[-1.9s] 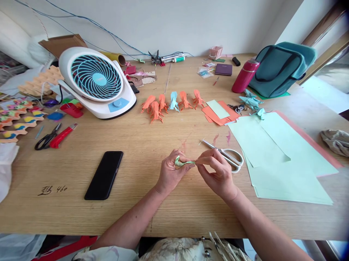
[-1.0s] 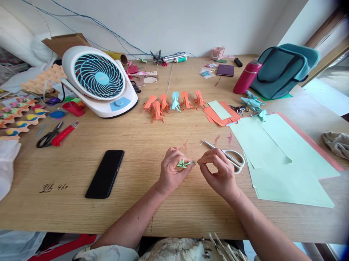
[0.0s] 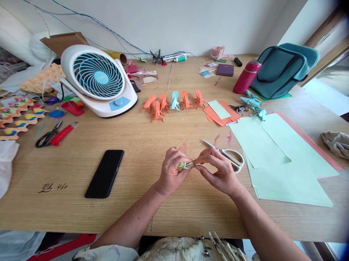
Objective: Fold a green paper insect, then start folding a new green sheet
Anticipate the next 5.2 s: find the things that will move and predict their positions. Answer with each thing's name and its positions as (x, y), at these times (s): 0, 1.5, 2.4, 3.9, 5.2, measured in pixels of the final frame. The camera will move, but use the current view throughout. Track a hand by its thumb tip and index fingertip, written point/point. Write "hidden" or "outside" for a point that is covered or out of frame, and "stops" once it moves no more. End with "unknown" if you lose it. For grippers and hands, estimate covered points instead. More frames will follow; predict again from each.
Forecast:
green folded paper insect: (184, 166) (181, 162) (187, 157) (182, 159) (182, 164)
left hand: (196, 164)/(193, 166) (193, 163)/(189, 168) (192, 157)/(195, 157) (195, 160)/(193, 162) (191, 163)/(191, 166)
right hand: (198, 166)/(195, 164) (196, 160)/(197, 164) (202, 153)/(202, 157) (198, 160)/(197, 161) (196, 161)/(194, 163)

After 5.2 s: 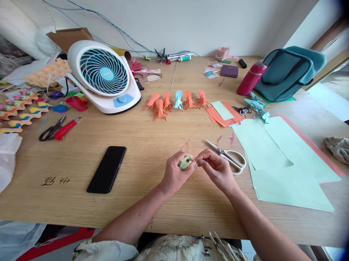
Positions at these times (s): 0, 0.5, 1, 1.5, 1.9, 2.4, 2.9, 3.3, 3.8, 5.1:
green folded paper insect: (185, 163) (187, 163) (187, 162) (194, 153) (196, 155) (196, 156) (196, 156) (197, 157) (197, 158) (195, 153)
left hand: (194, 162)/(193, 165) (200, 163)/(196, 162) (201, 165)/(196, 159) (196, 157)/(196, 155) (195, 157)/(194, 157) (196, 159)/(195, 151) (195, 156)/(190, 159) (196, 157)/(193, 160) (198, 159)/(196, 156) (197, 157)/(193, 160)
right hand: (199, 161)/(197, 163) (201, 156)/(201, 161) (201, 157)/(202, 161) (198, 158)/(199, 156) (200, 157)/(200, 157) (201, 158)/(201, 157) (199, 158)/(200, 161) (200, 158)/(200, 160) (201, 155)/(199, 158) (200, 156)/(203, 154)

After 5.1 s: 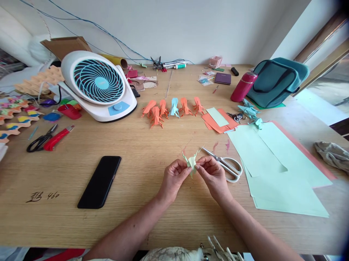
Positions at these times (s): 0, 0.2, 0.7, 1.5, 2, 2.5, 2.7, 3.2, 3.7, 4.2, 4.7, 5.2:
left hand: (193, 167)/(190, 170) (195, 169)/(190, 170) (196, 170)/(191, 169) (193, 168)/(190, 168) (196, 171)/(191, 173) (198, 171)/(189, 172) (197, 170)/(189, 171) (194, 167)/(191, 169) (194, 166)/(192, 168) (194, 167)/(195, 167) (194, 170)/(196, 166) (196, 171)/(199, 168)
right hand: (196, 166)/(199, 163) (196, 165)/(199, 163) (196, 164)/(198, 163) (196, 166)/(196, 164) (195, 167)/(195, 165) (192, 172)/(193, 168) (193, 170)/(190, 167) (194, 167)/(191, 166) (195, 168)/(191, 167) (195, 167)/(195, 167) (195, 169)/(196, 171) (204, 162)/(202, 157)

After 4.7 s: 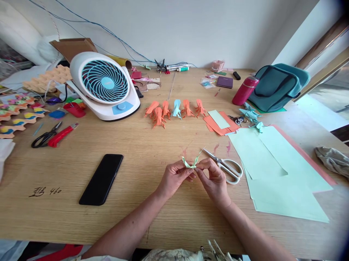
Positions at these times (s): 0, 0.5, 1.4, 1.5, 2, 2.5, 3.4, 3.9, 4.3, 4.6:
green folded paper insect: (190, 165) (194, 168) (184, 166) (184, 166) (183, 167) (183, 167) (187, 171) stops
left hand: (195, 169)/(197, 166) (197, 171)/(200, 168) (195, 167)/(193, 168) (195, 167)/(193, 168) (193, 167)/(193, 169) (195, 168)/(194, 170) (194, 173)/(194, 173) stops
right hand: (196, 169)/(197, 171) (205, 162)/(204, 157) (197, 167)/(197, 168) (197, 166)/(197, 168) (198, 169)/(197, 172) (198, 169)/(197, 170) (198, 171)/(196, 166) (199, 173)/(195, 164) stops

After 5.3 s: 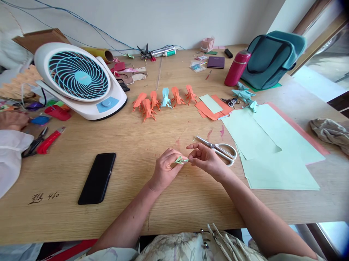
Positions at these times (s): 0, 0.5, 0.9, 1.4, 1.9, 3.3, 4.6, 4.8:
right hand: (190, 160)/(188, 150) (190, 161)/(189, 150) (190, 161)/(188, 152) (193, 163)/(188, 151) (190, 163)/(188, 150) (190, 161)/(187, 147) (187, 159)/(188, 162) (187, 159)/(190, 164)

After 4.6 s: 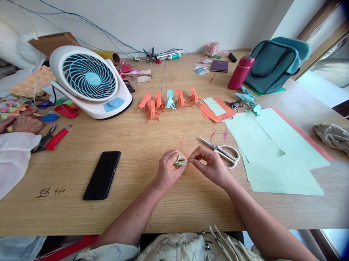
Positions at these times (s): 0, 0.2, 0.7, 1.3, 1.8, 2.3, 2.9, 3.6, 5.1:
green folded paper insect: (181, 161) (181, 161) (179, 162) (182, 156) (184, 152) (188, 151) (188, 153) stops
left hand: (187, 159)/(184, 164) (188, 160)/(185, 165) (188, 160)/(186, 164) (191, 160)/(191, 157) (184, 153)/(181, 151) (187, 155)/(184, 155) (187, 155)/(186, 155) (190, 157)/(186, 160) (178, 149)/(181, 152)
right hand: (190, 159)/(191, 162) (191, 159)/(193, 164) (190, 159)/(190, 160) (196, 150)/(196, 157) (191, 152)/(189, 156) (191, 154)/(190, 156) (191, 155)/(190, 156) (190, 156)/(191, 157) (187, 160)/(191, 159)

